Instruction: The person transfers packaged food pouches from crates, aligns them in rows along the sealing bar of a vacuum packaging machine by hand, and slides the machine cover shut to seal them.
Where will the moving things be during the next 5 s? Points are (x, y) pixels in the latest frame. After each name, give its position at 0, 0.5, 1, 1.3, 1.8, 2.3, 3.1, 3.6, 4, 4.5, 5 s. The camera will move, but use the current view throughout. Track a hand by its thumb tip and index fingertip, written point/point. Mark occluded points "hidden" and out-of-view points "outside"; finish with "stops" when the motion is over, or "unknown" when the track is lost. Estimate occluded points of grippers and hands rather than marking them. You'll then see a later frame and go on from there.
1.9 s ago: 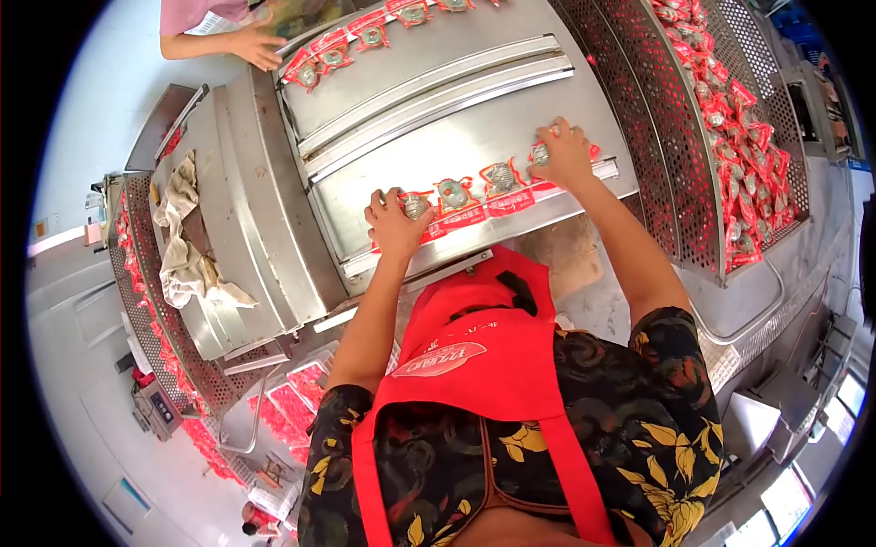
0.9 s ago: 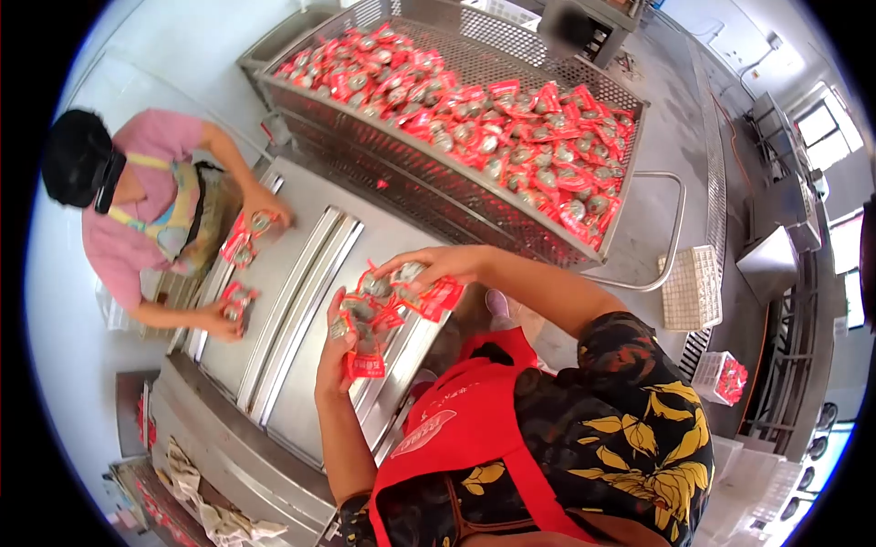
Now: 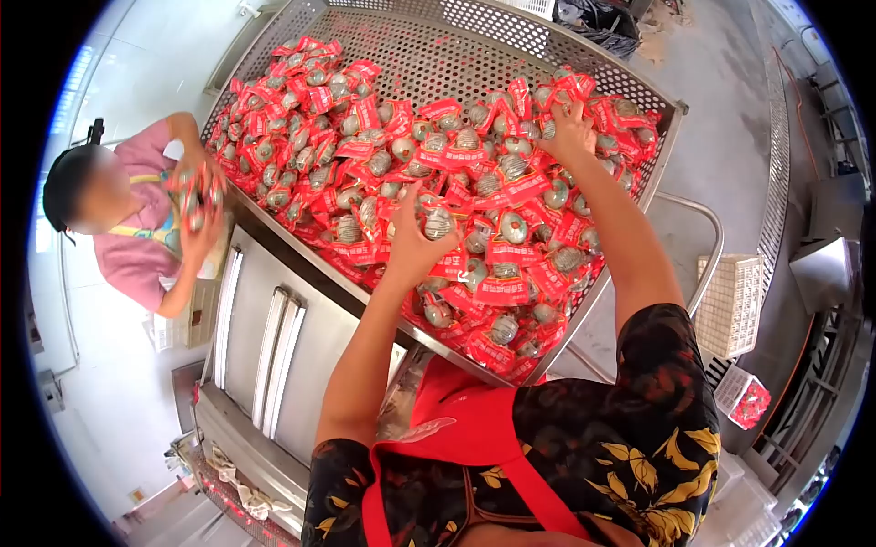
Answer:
sealed red food pouch: (437, 223) (414, 161) hidden hidden hidden hidden hidden hidden hidden hidden hidden
red food pouch: hidden hidden hidden hidden hidden hidden (560, 510) (563, 454) (324, 381) (302, 366) (329, 323)
left hand: (458, 234)/(418, 184) (427, 175)/(389, 130) (471, 203)/(466, 167) (472, 188)/(462, 149) (426, 376)/(412, 349) (440, 427)/(436, 401) (439, 413)/(435, 387) (425, 402)/(426, 385) (341, 408)/(334, 396) (332, 377)/(327, 368) (335, 321)/(345, 321)
right hand: (538, 146)/(554, 105) (664, 317)/(696, 287) (552, 502)/(577, 500) (556, 541)/(565, 543) (547, 516)/(581, 514) (543, 514)/(574, 500) (560, 507)/(564, 506) (568, 462)/(568, 464) (332, 377)/(323, 373) (302, 360)/(295, 350) (337, 333)/(332, 326)

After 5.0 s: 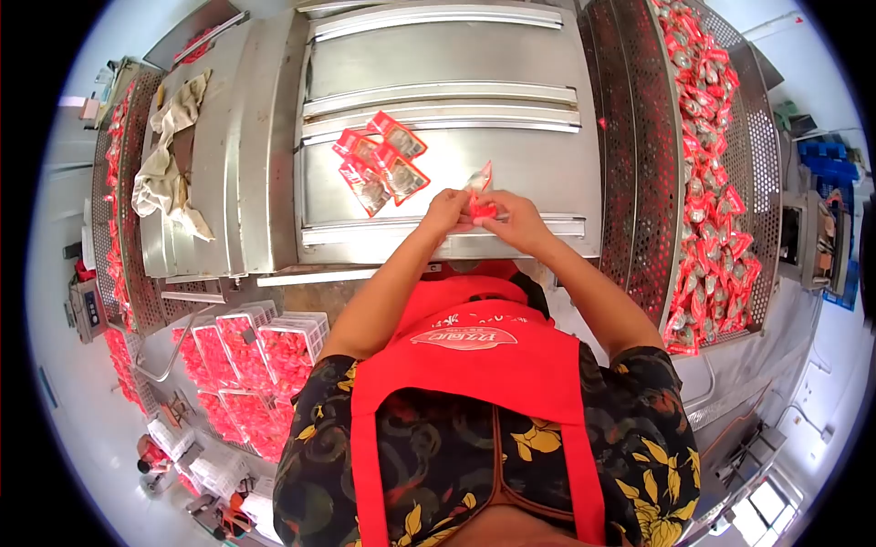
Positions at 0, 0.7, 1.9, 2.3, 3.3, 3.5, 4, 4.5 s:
red food pouch: (479, 193) (506, 197) (527, 187) (536, 195) (557, 207) stops
red food pouch: (400, 175) (400, 175) (400, 175) (400, 175) (400, 175) (392, 164) (457, 188) (473, 210)
left hand: (471, 191)/(468, 198) (488, 204)/(480, 188) (507, 193)/(504, 175) (514, 205)/(511, 189) (538, 201)/(535, 199) (448, 162)/(435, 140) (454, 199)/(449, 192) (449, 205)/(442, 206)
right hand: (484, 216)/(485, 202) (523, 203)/(521, 197) (547, 205)/(547, 190) (559, 204)/(563, 189) (576, 230)/(586, 226) (582, 229)/(596, 221) (492, 190)/(484, 206) (487, 206)/(491, 205)

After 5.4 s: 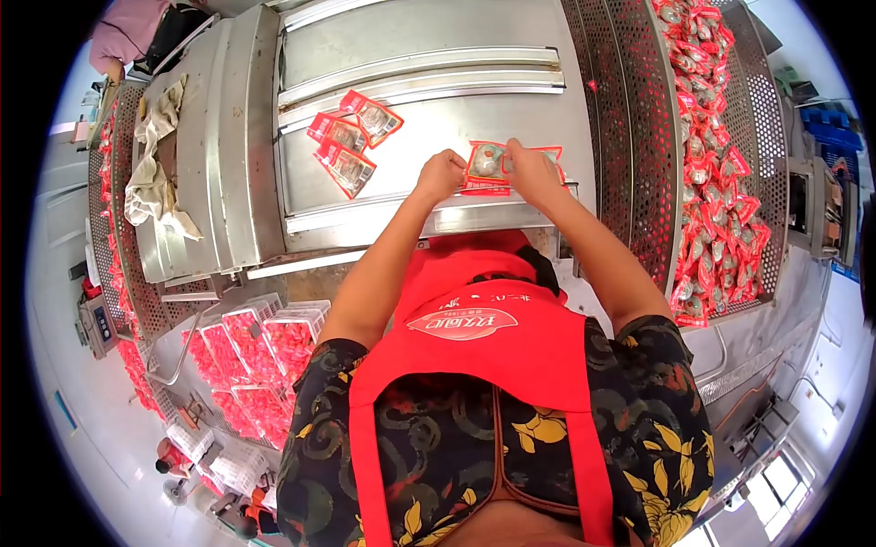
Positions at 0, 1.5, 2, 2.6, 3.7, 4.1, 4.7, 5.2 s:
red food pouch: (371, 118) (422, 182) (439, 167) (442, 179) (463, 166) stops
red food pouch: (345, 168) (345, 168) (345, 168) (345, 168) (397, 184) (406, 193) (427, 155) (427, 155)
red food pouch: (339, 133) (339, 133) (339, 133) (339, 133) (339, 133) (342, 143) (340, 179) (346, 191)
left hand: (461, 175)/(461, 167) (406, 185)/(399, 175) (416, 175)/(410, 160) (314, 168)/(306, 167) (369, 193)/(366, 180) (332, 166)/(328, 148) (323, 182)/(328, 191) (325, 202)/(321, 204)
right hand: (514, 173)/(517, 165) (432, 186)/(436, 181) (460, 159)/(462, 142) (440, 214)/(447, 206) (403, 188)/(404, 168) (403, 218)/(404, 211) (337, 185)/(361, 165) (364, 187)/(365, 165)

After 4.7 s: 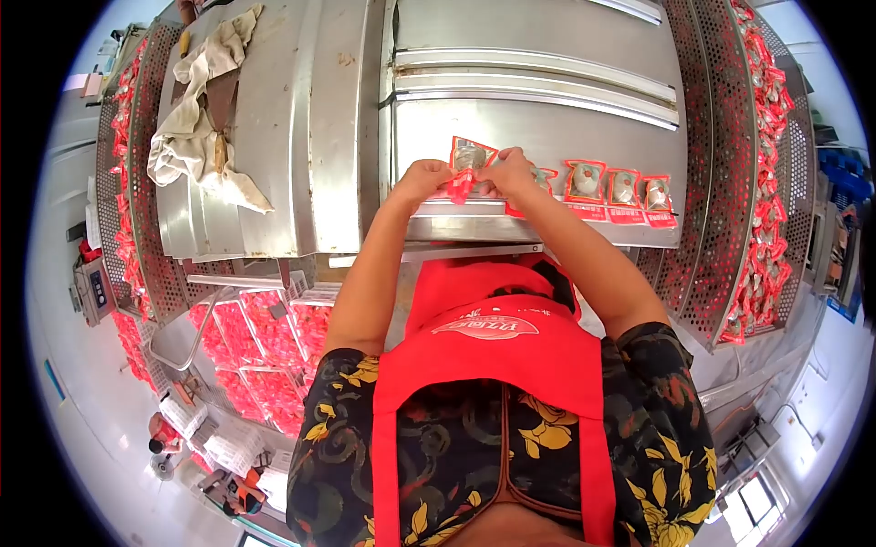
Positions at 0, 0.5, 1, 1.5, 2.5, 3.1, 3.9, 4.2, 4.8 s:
red food pouch: (469, 167) (470, 180) (480, 186) (486, 177) (496, 162) (496, 162) (496, 162) (487, 169) (498, 166)
red food pouch: hidden hidden hidden hidden (508, 417) (613, 375) (458, 219) (442, 216) (449, 160)
left hand: (454, 167)/(455, 177) (448, 189)/(440, 191) (494, 226)/(495, 219) (532, 230)/(530, 205) (463, 214)/(465, 202) (544, 304)/(542, 306) (435, 215)/(450, 204) (429, 219)/(439, 205) (445, 162)/(446, 148)
right hand: (475, 174)/(498, 157) (499, 181)/(504, 158) (577, 295)/(582, 284) (621, 451)/(624, 449) (509, 429)/(515, 425) (615, 386)/(617, 381) (505, 185)/(506, 165) (474, 193)/(469, 168) (469, 149)/(472, 161)

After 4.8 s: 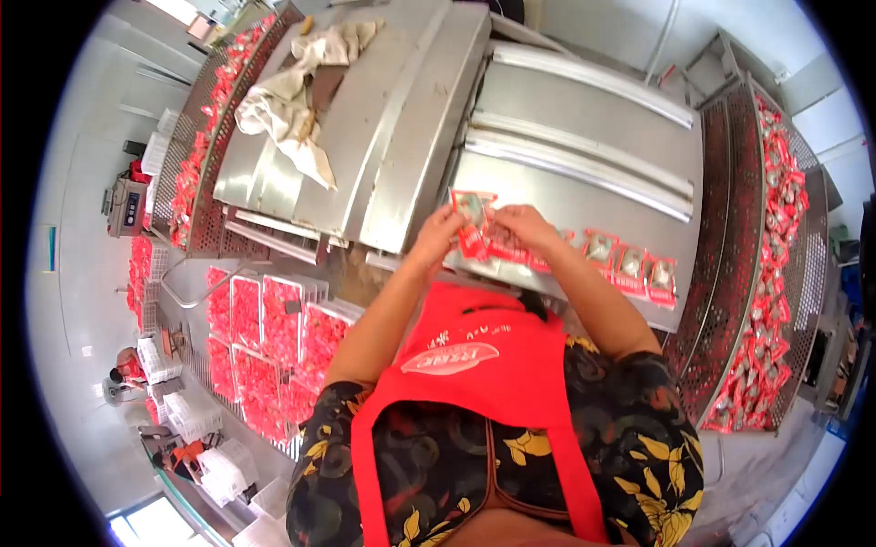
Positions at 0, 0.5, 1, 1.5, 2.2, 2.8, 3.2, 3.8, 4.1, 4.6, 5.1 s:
red food pouch: (472, 220) (497, 219) (482, 199) (478, 204) (470, 214) stops
left hand: (464, 216)/(469, 206) (493, 224)/(493, 209) (457, 192)/(465, 178) (459, 195)/(461, 188) (455, 221)/(455, 214) (392, 283)/(397, 273) (365, 283)/(370, 276) (352, 283)/(357, 276) (368, 302)/(373, 293) (385, 331)/(388, 321) (388, 329)/(391, 320)
right hand: (489, 211)/(490, 224) (506, 228)/(506, 213) (495, 206)/(498, 196) (494, 205)/(502, 193) (484, 222)/(488, 206) (456, 253)/(457, 242) (506, 264)/(505, 252) (556, 275)/(556, 271) (593, 289)/(594, 280) (624, 301)/(627, 295) (663, 312)/(666, 305)

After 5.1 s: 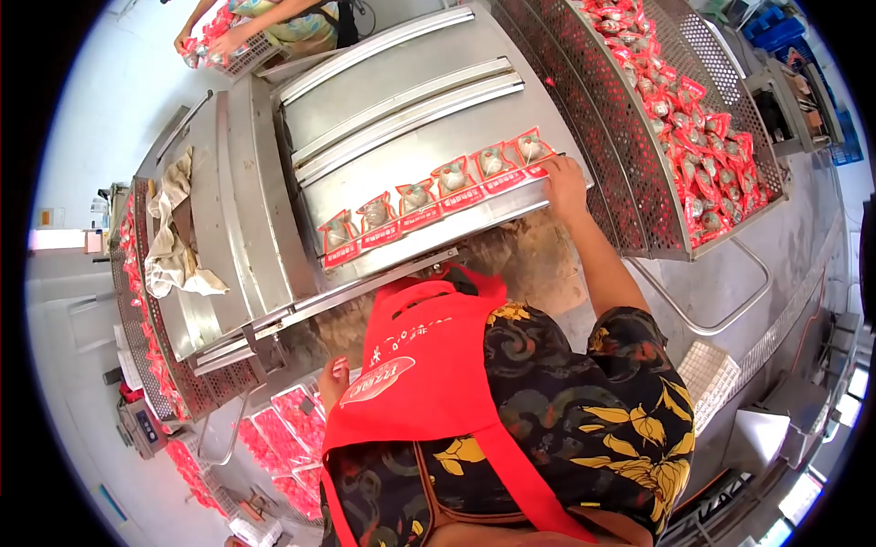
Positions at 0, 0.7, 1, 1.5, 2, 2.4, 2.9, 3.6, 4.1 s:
left hand: (344, 367)/(342, 359) (363, 403)/(364, 400) (381, 418)/(378, 416) (390, 446)/(393, 445) (401, 435)/(403, 435) (329, 442)/(331, 441) (304, 410)/(309, 418) (301, 399)/(310, 417) (301, 407)/(304, 420)
right hand: (549, 176)/(546, 169) (533, 196)/(531, 192) (446, 214)/(440, 215) (277, 345)/(277, 349) (224, 381)/(208, 378) (247, 414)/(252, 410) (284, 365)/(289, 360) (288, 351)/(293, 345) (288, 350)/(293, 346)

